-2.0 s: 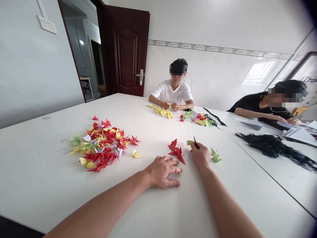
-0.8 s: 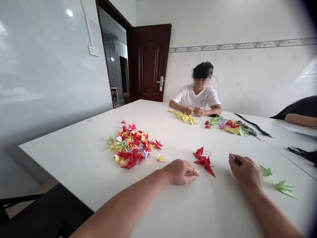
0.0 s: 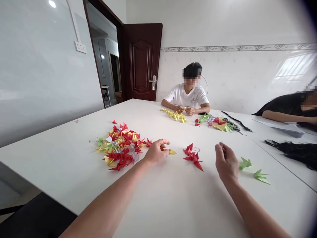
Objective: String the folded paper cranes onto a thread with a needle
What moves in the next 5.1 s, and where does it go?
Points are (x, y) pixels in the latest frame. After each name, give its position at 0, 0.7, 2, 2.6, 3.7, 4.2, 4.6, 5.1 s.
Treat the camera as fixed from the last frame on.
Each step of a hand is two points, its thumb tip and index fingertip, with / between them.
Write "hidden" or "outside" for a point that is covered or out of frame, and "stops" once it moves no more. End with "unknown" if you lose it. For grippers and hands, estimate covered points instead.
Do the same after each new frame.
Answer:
black thread snips: (224, 151) (191, 165) (190, 166) (191, 167) (192, 170) (193, 170) (210, 162) (232, 156)
yellow paper crane: (172, 152) (178, 159) (178, 159) (179, 158) (179, 161) (184, 167) (199, 155) (219, 157)
left hand: (169, 151)/(170, 144) (178, 157)/(178, 155) (177, 159)/(178, 157) (176, 159)/(178, 157) (179, 159)/(179, 157) (186, 165)/(186, 162) (175, 155)/(177, 153) (146, 141)/(147, 138)
right hand: (215, 148)/(217, 145) (187, 163)/(183, 161) (186, 164)/(183, 162) (186, 165)/(181, 164) (184, 167)/(182, 163) (186, 168)/(183, 166) (202, 159)/(202, 158) (224, 154)/(223, 157)

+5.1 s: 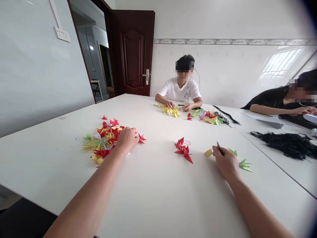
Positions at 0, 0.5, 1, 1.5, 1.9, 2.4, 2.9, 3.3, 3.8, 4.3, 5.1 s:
black thread snips: (220, 149) (229, 149) (225, 149) (217, 144) (187, 159) (185, 162) (185, 162) (188, 162) (187, 166) (184, 169) (198, 157)
red paper crane: hidden hidden (134, 133) (162, 141) (174, 152) (175, 156) (175, 157) (174, 157) (174, 159) (171, 166) (180, 155)
left hand: (137, 137)/(137, 134) (130, 138)/(131, 135) (133, 130)/(136, 127) (161, 140)/(160, 135) (173, 151)/(172, 148) (175, 153)/(174, 152) (175, 155)/(175, 153) (175, 157)/(174, 153) (179, 161)/(177, 159) (177, 163)/(180, 161) (142, 141)/(146, 138)
right hand: (213, 147)/(211, 150) (220, 148)/(221, 152) (217, 149)/(218, 153) (214, 144)/(209, 145) (183, 160)/(178, 154) (181, 161)/(176, 157) (180, 162)/(175, 157) (180, 161)/(179, 156) (181, 162)/(177, 156) (179, 167)/(172, 161) (190, 154)/(190, 153)

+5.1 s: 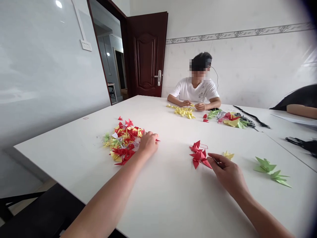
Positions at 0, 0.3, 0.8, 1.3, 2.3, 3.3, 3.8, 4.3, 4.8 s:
black thread snips: (218, 163) (218, 162) (213, 159) (199, 168) (198, 168) (194, 173) (194, 172) (199, 168) (198, 169)
red paper crane: hidden hidden (168, 142) (185, 157) (186, 159) (185, 153) (185, 153) hidden hidden
red paper crane: (157, 140) (157, 140) (157, 140) (157, 140) (157, 140) (152, 138) (163, 138) (188, 160) (187, 161)
left hand: (156, 142)/(160, 138) (151, 142)/(155, 139) (168, 143)/(171, 135) (186, 159)/(192, 147) (188, 162)/(193, 150) (153, 139)/(151, 133) (160, 139)/(163, 137) (189, 163)/(191, 163) (189, 165)/(191, 163)
right hand: (209, 158)/(208, 157) (209, 159)/(207, 158) (204, 159)/(206, 152) (196, 168)/(190, 160) (196, 168)/(188, 164) (191, 174)/(185, 167) (192, 173)/(186, 167) (194, 168)/(188, 159) (194, 168)/(188, 163)

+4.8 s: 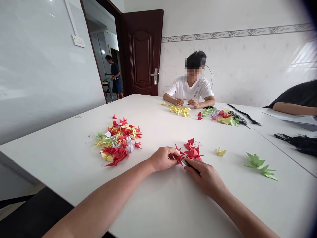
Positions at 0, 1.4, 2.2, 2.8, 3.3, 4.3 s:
black thread snips: (191, 166) (191, 167) (186, 171) (190, 166) (192, 167) (194, 166)
red paper crane: (179, 158) (176, 153) stops
left hand: (182, 162)/(184, 161) (176, 159)/(178, 152) (138, 149)/(141, 147) (179, 155)/(180, 155) (179, 160)/(184, 157) (180, 162)/(185, 158)
right hand: (188, 165)/(182, 160) (187, 167)/(182, 160) (183, 172)/(179, 166) (183, 165)/(181, 162) stops

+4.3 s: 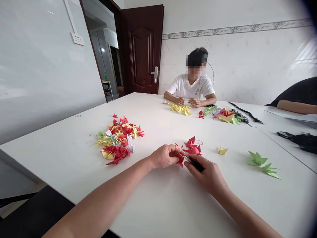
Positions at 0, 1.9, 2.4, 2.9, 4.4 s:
black thread snips: (195, 164) (209, 155) (212, 145) (191, 132) hidden
pale lavender paper crane: (131, 147) hidden (183, 169) (173, 150) (187, 151)
small bunch of red paper cranes: (193, 147) (193, 147) (194, 151) (174, 140) (173, 140)
left hand: (180, 160)/(186, 157) (138, 146)/(142, 141) (185, 168)/(187, 166) (174, 150)/(176, 149) (185, 156)/(189, 154)
right hand: (186, 162)/(185, 159) (201, 152)/(200, 154) (207, 143)/(206, 145) (186, 129)/(184, 131) unknown

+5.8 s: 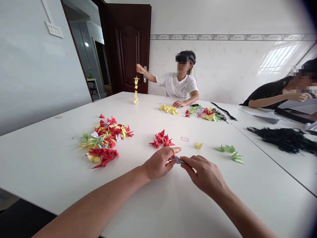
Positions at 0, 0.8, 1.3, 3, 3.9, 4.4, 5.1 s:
black thread snips: (182, 162) (198, 162) hidden (256, 145) (207, 138) (201, 148) hidden
pale lavender paper crane: (175, 159) (178, 157) (187, 154) (241, 145) (235, 151) stops
left hand: (176, 162)/(183, 150) (176, 160)/(178, 148) (177, 160)/(178, 150) (177, 163)/(179, 162) (177, 168)/(181, 164) (151, 147)/(155, 146) (165, 141)/(166, 140)
right hand: (184, 163)/(180, 161) (184, 160)/(184, 153) (191, 153)/(191, 155) (247, 142)/(247, 147) (197, 139)/(197, 142) (193, 145)/(194, 152) (186, 147)/(185, 145)

